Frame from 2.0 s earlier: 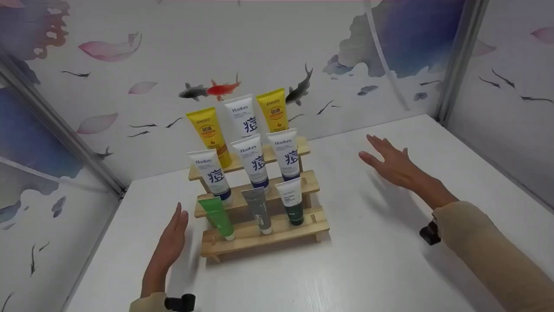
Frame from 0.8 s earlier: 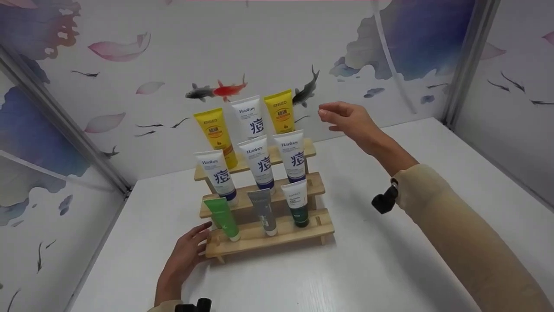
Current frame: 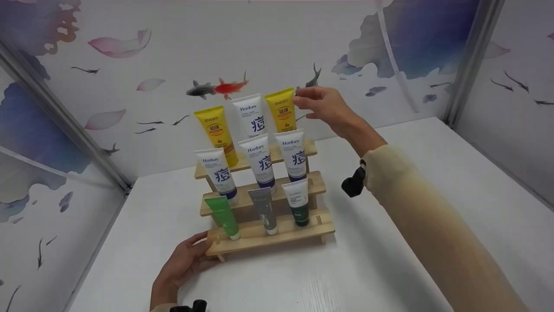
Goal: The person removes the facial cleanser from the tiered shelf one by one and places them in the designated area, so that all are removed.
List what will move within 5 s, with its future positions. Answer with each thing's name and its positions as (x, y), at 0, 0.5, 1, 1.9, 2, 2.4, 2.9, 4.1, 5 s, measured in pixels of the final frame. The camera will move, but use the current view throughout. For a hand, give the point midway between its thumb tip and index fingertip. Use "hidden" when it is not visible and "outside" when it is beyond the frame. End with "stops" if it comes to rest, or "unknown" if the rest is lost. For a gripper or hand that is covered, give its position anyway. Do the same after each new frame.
yellow cleanser tube: (283, 114) (283, 115) (282, 114) (344, 118) (347, 123) (346, 146) (347, 164) (350, 184) (350, 191)
right hand: (298, 99) (289, 102) (288, 101) (346, 95) (350, 101) (352, 123) (352, 142) (354, 165) (358, 165)

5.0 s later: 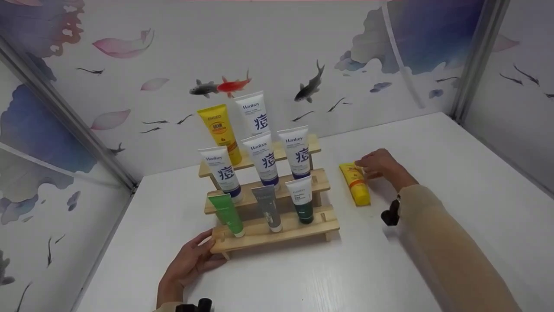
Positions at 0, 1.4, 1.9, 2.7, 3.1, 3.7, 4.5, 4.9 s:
white and blue cleanser tube: (256, 117) (256, 117) (255, 117) (267, 112) (296, 97) (347, 102) (371, 152) (375, 168)
right hand: (363, 163) (282, 99) (265, 101) (271, 94) (303, 78) (354, 81) (378, 127) (378, 144)

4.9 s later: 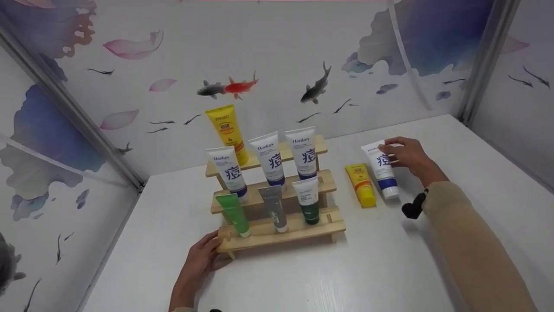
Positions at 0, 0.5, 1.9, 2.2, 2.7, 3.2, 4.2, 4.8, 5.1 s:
white and blue cleanser tube: (382, 169) (384, 177) (388, 181) stops
yellow cleanser tube: (229, 133) (229, 133) (229, 133) (229, 133) (229, 133) (229, 133) (228, 134) (237, 126) (253, 110)
right hand: (385, 145) (392, 156) (362, 119) (341, 108) (288, 106) (251, 111) (236, 116) (242, 108) (260, 95)

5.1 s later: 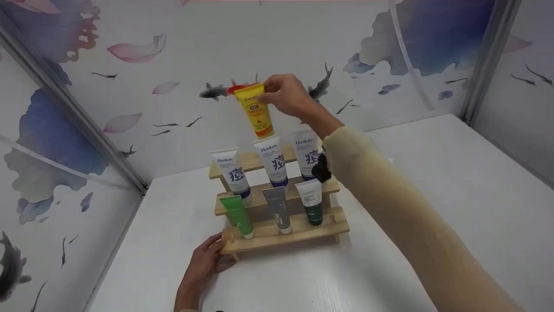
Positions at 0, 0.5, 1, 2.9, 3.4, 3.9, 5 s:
yellow cleanser tube: (256, 112) (305, 94) (359, 98) (419, 167) (420, 172) (425, 168) (425, 168)
right hand: (263, 97) (310, 77) (359, 77) (418, 149) (423, 157) (422, 152) (340, 139)

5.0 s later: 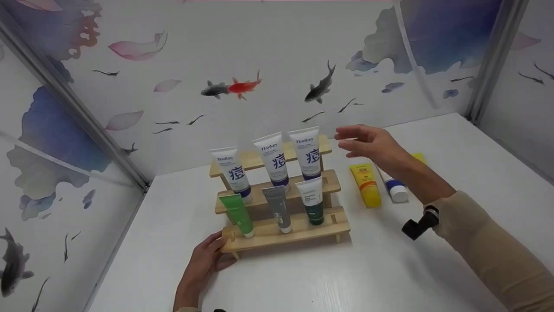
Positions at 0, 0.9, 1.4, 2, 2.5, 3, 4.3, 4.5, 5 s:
white and blue cleanser tube: (308, 153) (308, 153) (313, 150) (355, 144) (394, 138) (430, 140) (443, 166) (444, 167) (448, 170)
right hand: (341, 138) (316, 155) (320, 150) (360, 140) (398, 133) (435, 132) (451, 158) (452, 158) (451, 147)

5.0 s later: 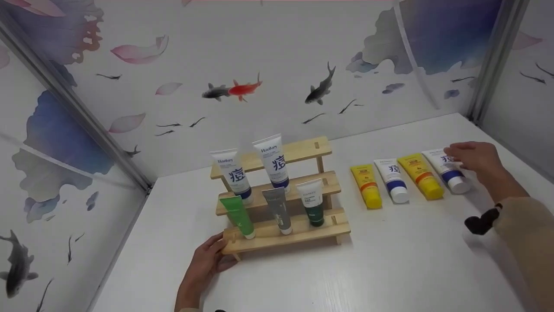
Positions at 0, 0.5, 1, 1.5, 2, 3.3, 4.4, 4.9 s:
white and blue cleanser tube: (274, 161) (274, 161) (274, 161) (274, 161) (274, 161) (279, 160) (336, 133) (368, 137)
right hand: (452, 148) (397, 128) (349, 136) (313, 148) (290, 157) (286, 162) (340, 135) (372, 136)

